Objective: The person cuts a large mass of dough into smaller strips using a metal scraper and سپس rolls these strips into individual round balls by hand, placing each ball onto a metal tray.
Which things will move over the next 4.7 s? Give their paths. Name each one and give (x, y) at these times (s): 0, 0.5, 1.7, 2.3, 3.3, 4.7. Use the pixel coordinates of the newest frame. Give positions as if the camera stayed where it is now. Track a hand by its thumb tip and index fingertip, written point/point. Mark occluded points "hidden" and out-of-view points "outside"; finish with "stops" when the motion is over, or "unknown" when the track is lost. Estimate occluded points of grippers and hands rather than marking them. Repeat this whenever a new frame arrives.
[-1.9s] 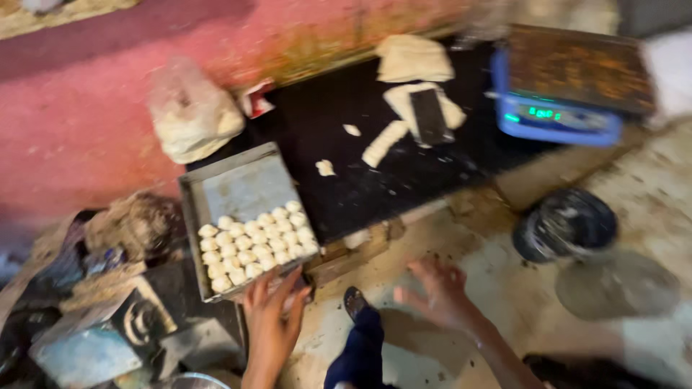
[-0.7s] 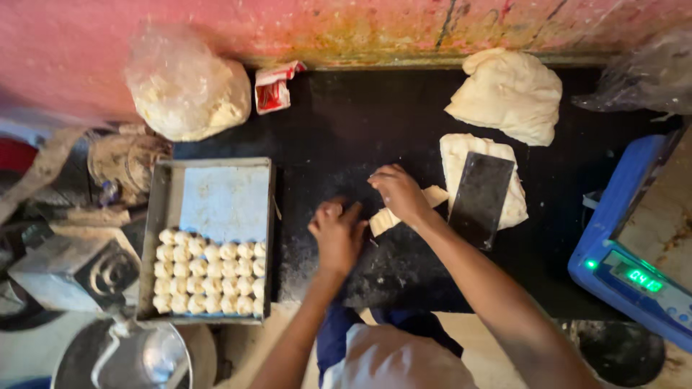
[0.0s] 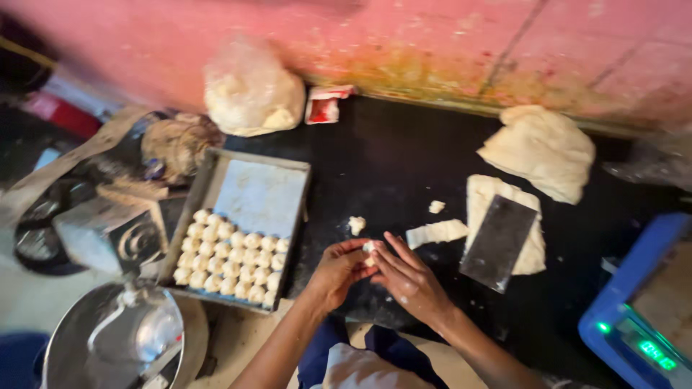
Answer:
small dough piece: (370, 254) (313, 254) (237, 217) stops
small dough piece: (417, 237) (417, 237) (417, 237) (362, 255) (353, 236) hidden
left hand: (369, 250)/(374, 243) (313, 261)/(305, 259) (220, 252)/(214, 230) (351, 268)/(346, 235) (351, 243)/(362, 230) (186, 236)/(205, 214)
right hand: (380, 279)/(376, 253) (317, 252)/(311, 243) (243, 204)/(247, 187) (378, 251)/(382, 246) (363, 238)/(363, 217) (220, 266)/(213, 244)

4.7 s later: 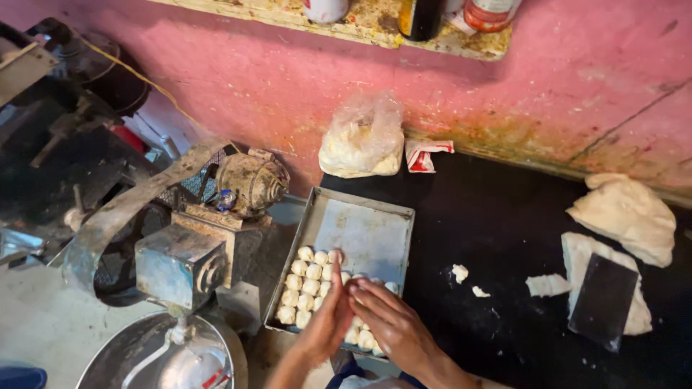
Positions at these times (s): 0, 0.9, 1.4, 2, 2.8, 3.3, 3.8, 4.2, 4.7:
small dough piece: (538, 286) (472, 282) (484, 298) (500, 298) (437, 301) (399, 281) (367, 265) hidden hidden
small dough piece: (559, 284) (559, 284) (559, 284) (559, 284) (559, 284) (559, 284) (559, 284) (568, 281) (525, 286)
tiny dough scrap: hidden hidden hidden hidden (498, 291) (498, 291) (508, 302) (529, 301) hidden
left hand: (332, 280)/(340, 258) (469, 289)/(475, 272) (500, 308)/(497, 296) (514, 306)/(515, 293) (436, 307)/(443, 292) (357, 268)/(339, 241) (377, 263)/(375, 251) (495, 293)/(493, 280) (523, 286)/(528, 276)
right hand: (367, 314)/(363, 291) (497, 283)/(493, 266) (503, 308)/(499, 282) (532, 302)/(522, 293) (469, 307)/(458, 301) (392, 279)/(382, 256) (510, 301)/(510, 287) (580, 296)/(575, 274) (549, 307)/(553, 286)

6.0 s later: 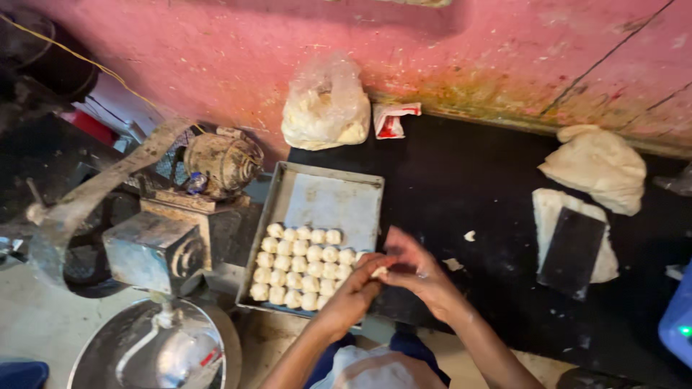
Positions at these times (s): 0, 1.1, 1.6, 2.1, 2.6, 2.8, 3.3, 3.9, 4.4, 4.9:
flat metal scraper: (571, 253) (571, 253) (577, 234) (551, 194) (601, 258) (579, 271) (593, 275) (588, 228) (580, 284) (607, 246)
small dough piece: (378, 271) (341, 242) stops
left hand: (380, 282)/(393, 260) (439, 261)/(442, 241) (492, 276)/(491, 252) (489, 282)/(485, 256) (478, 274)/(476, 248) (501, 269)/(501, 244) (485, 274)/(481, 247) (485, 275)/(476, 248) stops
right hand: (383, 278)/(385, 244) (534, 244)/(545, 235) (601, 210)/(622, 200) (564, 179)/(577, 156) (624, 229)/(639, 221) (594, 245)/(611, 231) (631, 239)/(647, 223) (632, 199)/(650, 183) (613, 256)/(630, 240) (664, 217)/(675, 210)

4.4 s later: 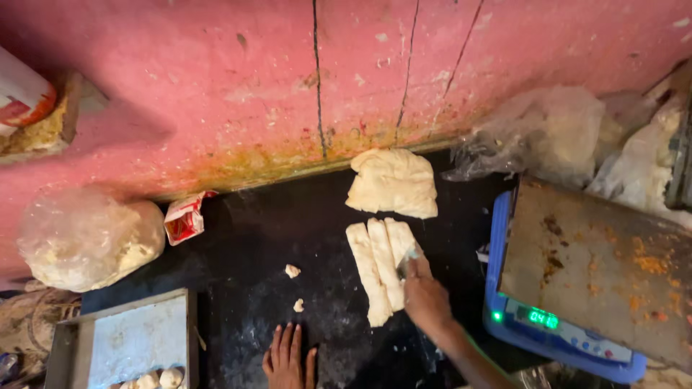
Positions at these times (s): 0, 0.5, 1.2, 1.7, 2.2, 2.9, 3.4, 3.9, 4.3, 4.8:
flat metal scraper: (418, 297) (428, 249) (451, 197) (362, 182) (362, 182) (362, 182) (362, 182) (311, 263) (258, 346) outside
long dough strip: (368, 274) (368, 274) (367, 277) (336, 330) (311, 334) (287, 341) (285, 368) (267, 354) (274, 355) (284, 357)
left hand: (313, 347)/(295, 325) (317, 344)/(296, 323) (361, 252)/(342, 227) (296, 326)/(299, 316) (284, 359)/(271, 341) (232, 380)/(236, 363) outside outside/(214, 377) outside outside
right hand: (404, 279)/(412, 257) (421, 230)/(431, 217) (456, 207)/(491, 180) (368, 329)/(364, 284) (348, 333)/(323, 319) (280, 388)/(251, 364) (264, 263)/(266, 259) outside/(124, 380) outside/(184, 383) outside

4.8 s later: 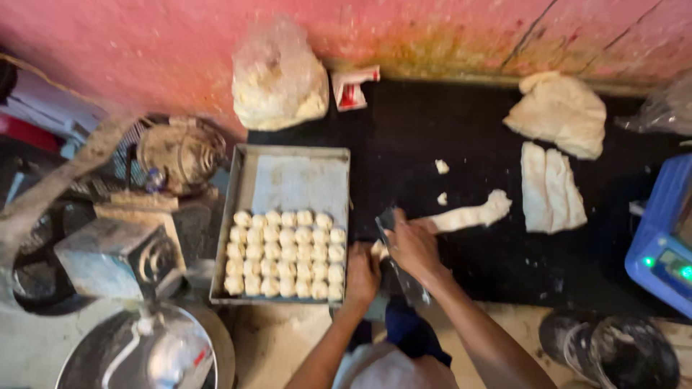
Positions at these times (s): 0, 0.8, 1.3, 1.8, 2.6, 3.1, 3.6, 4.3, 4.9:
flat metal scraper: (402, 257) (451, 231) (491, 232) (507, 222) (524, 192) stops
long dough strip: (446, 223) (453, 210) stops
small dough piece: (378, 250) (369, 245) (412, 217) (422, 202) (442, 223) (399, 225) (353, 239) hidden hidden
small dough piece: hidden (392, 235) (392, 235) (392, 235) (392, 235) (392, 235) (392, 235) (392, 235) (357, 218)
left hand: (376, 254)/(372, 247) (373, 248)/(373, 243) (406, 220)/(407, 213) (425, 205)/(421, 196) (439, 235)/(440, 217) (393, 231)/(390, 215) (361, 253)/(360, 220) (313, 225)/(313, 209) (365, 217)/(366, 199)
right hand: (383, 231)/(396, 217) (445, 200)/(458, 184) (484, 194)/(501, 178) (503, 187)/(518, 169) (454, 219)/(439, 206) (427, 246)/(418, 229) (359, 243)/(350, 208) (369, 254)/(365, 243) (383, 225)/(384, 193)

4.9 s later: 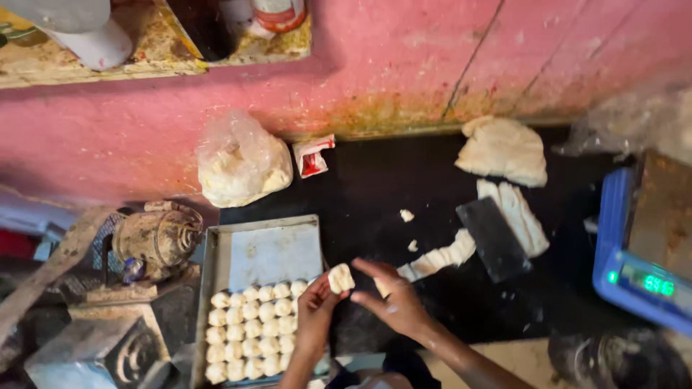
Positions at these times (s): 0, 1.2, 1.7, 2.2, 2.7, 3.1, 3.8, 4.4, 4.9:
small dough piece: (341, 279) (370, 266) (331, 281) (290, 305) (240, 293) (228, 273) stops
small dough piece: hidden hidden hidden (369, 283) (369, 283) (369, 283) (370, 265) (411, 241) (385, 228)
left hand: (343, 286)/(343, 266) (379, 267)/(378, 260) (328, 291)/(324, 270) (272, 319)/(277, 293) (208, 330)/(172, 315) (241, 312)/(225, 293) (367, 280)/(366, 265) (394, 256)/(402, 239) (385, 246)/(379, 236)
right hand: (359, 295)/(356, 264) (411, 274)/(399, 254) (339, 310)/(336, 301) (282, 323)/(270, 312) (235, 309)/(227, 290) (257, 251)/(252, 250) (395, 268)/(390, 242) (410, 251)/(409, 231) (426, 270)/(417, 257)

